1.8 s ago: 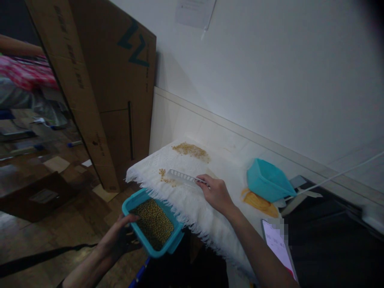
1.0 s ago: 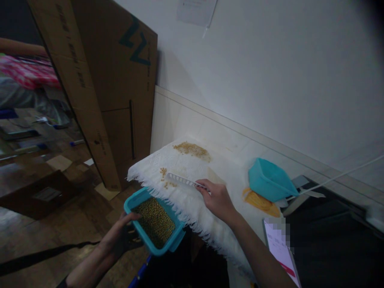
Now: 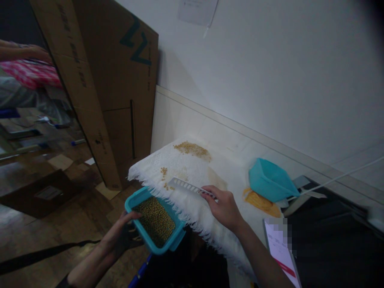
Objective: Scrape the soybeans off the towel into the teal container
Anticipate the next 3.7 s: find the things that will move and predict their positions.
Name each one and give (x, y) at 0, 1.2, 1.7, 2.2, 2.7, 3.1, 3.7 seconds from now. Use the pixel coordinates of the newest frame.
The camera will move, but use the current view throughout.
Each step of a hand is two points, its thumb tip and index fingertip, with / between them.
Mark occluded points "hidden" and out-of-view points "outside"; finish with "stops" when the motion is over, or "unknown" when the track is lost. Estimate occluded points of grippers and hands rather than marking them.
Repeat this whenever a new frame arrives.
white slotted plastic scraper: (190, 190) (192, 185) (186, 187) (187, 189) (206, 183) (213, 177) (211, 180)
loose soybeans: (166, 179) (163, 177) (163, 177) (163, 177) (167, 174) (175, 174) (175, 175)
right hand: (203, 193)/(198, 193) (204, 189)/(200, 186) (198, 190)/(193, 188) (199, 191)/(195, 188) (215, 183)/(214, 180) (221, 177)/(220, 175) (220, 182)/(216, 178)

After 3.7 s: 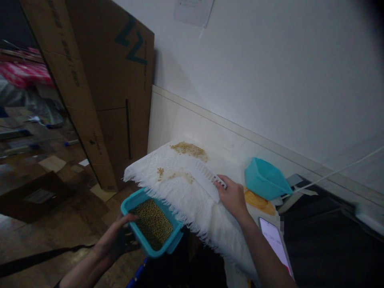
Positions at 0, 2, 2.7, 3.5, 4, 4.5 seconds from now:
white slotted plastic scraper: (208, 180) (190, 180) (189, 187) (189, 187) (190, 188) (191, 185)
loose soybeans: (172, 175) (170, 177) (165, 176) stops
right hand: (216, 181)/(213, 178) (202, 186)/(195, 182) (203, 189)/(194, 187) (202, 189)/(195, 187) (203, 189)/(196, 186) (203, 186)/(198, 184)

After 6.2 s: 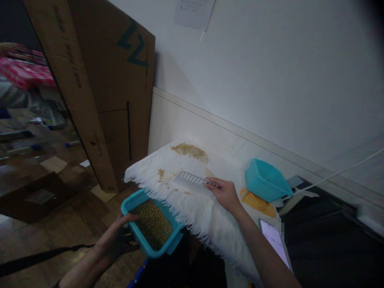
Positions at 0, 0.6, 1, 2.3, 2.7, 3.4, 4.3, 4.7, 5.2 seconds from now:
white slotted plastic scraper: (194, 183) (192, 184) (193, 181) (194, 178) (187, 184) (207, 195) (218, 201) (216, 203) (186, 196)
right hand: (206, 185)/(202, 181) (203, 185)/(200, 182) (204, 180)/(201, 175) (204, 178)/(202, 173) (198, 183)/(195, 180) (216, 197)/(214, 190) (227, 201)/(227, 197) (226, 204)/(226, 199) (198, 216)/(189, 202)

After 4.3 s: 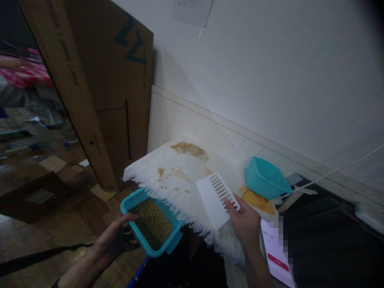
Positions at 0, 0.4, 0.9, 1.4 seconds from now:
white slotted plastic scraper: (217, 199) (215, 201) (185, 194) (184, 197)
right hand: (227, 199)/(226, 195) (225, 202)/(225, 197) (198, 214)/(189, 200) (200, 213)/(190, 201)

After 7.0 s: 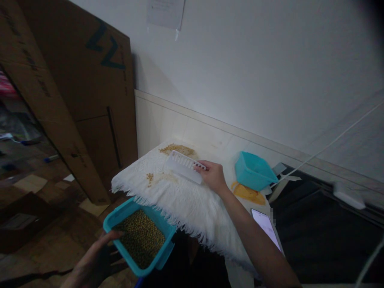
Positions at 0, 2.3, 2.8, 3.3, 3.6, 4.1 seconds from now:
white slotted plastic scraper: (185, 166) (195, 175) (210, 173) (204, 178) (205, 173) (209, 179)
right hand: (195, 167)/(193, 164) (203, 174)/(201, 174) (217, 171)/(217, 171) (211, 174)/(213, 173) (215, 169)/(215, 168) (215, 175)/(216, 172)

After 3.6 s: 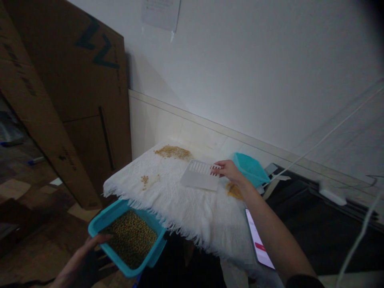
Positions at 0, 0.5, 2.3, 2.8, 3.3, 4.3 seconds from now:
white slotted plastic scraper: (201, 175) (204, 181) (184, 163) (156, 170) (150, 182) (185, 172)
right hand: (210, 170)/(211, 169) (210, 176)/(211, 174) (191, 159)/(191, 158) (166, 170)/(164, 167) (159, 179)/(157, 179) (191, 167)/(192, 168)

